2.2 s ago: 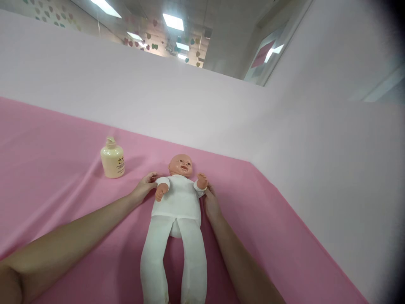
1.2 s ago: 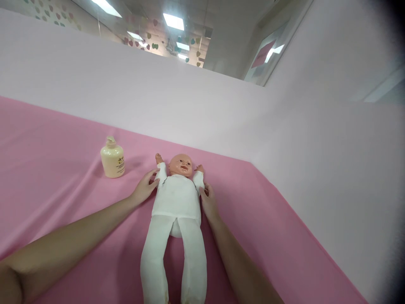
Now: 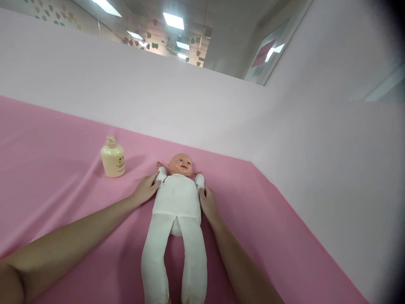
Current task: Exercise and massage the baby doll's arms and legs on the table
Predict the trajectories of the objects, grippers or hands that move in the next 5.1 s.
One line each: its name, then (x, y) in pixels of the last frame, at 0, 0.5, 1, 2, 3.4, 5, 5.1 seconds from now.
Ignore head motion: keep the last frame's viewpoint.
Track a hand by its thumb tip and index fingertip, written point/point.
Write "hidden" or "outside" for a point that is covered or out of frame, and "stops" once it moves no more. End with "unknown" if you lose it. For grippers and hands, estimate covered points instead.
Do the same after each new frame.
right hand: (201, 187)/(199, 192) (198, 188)/(198, 188) (201, 189)/(201, 181) (201, 186)/(200, 185) (200, 186)/(200, 180) unknown

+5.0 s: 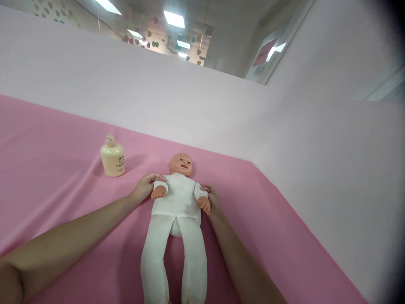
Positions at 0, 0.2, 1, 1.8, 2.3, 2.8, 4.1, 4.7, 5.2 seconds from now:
left hand: (161, 184)/(162, 181) (163, 183)/(163, 177) (160, 176)/(155, 171) (160, 180)/(160, 174) (160, 183)/(158, 176) (161, 182)/(161, 177) (162, 179)/(161, 173) (163, 180)/(160, 173) (162, 185)/(160, 178)

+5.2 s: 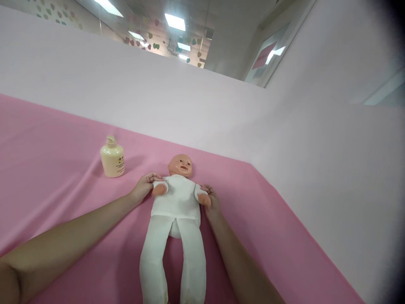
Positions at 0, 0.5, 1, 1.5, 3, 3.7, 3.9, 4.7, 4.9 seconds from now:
left hand: (161, 187)/(160, 179) (161, 183)/(161, 176) (162, 178)/(158, 171) (161, 179)/(160, 172) (158, 186)/(160, 178) (161, 176)/(157, 173) (160, 177)/(154, 171) (161, 180)/(160, 172) (162, 181)/(160, 172)

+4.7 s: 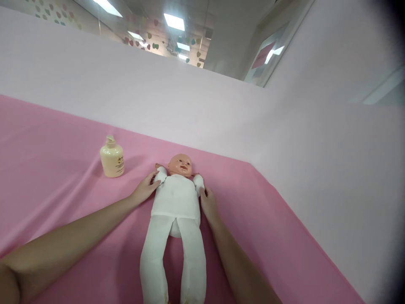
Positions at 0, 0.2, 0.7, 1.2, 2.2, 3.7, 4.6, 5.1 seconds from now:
left hand: (161, 180)/(160, 172) (162, 181)/(160, 172) (163, 183)/(158, 168) (163, 183)/(163, 174) (159, 177)/(156, 169) (156, 187)/(161, 180) (161, 178)/(157, 170) (162, 180)/(161, 174)
right hand: (201, 186)/(200, 193) (201, 187)/(199, 193) (200, 189)/(201, 184) (201, 190)/(201, 188) (201, 187)/(202, 180) (199, 191)/(201, 191) (201, 187)/(203, 181) (199, 187)/(201, 181)

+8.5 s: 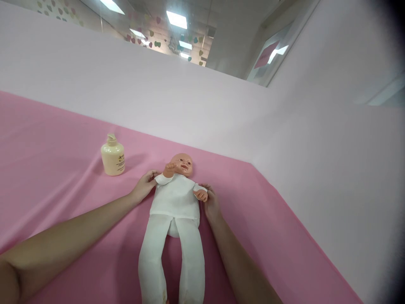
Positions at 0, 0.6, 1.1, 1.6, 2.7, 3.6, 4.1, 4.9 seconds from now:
right hand: (202, 187)/(200, 186) (201, 188)/(198, 186) (201, 185)/(199, 186) (200, 186)/(205, 179) (198, 187)/(199, 178) (201, 189)/(203, 186) (197, 179)/(194, 180) (201, 186)/(205, 179)

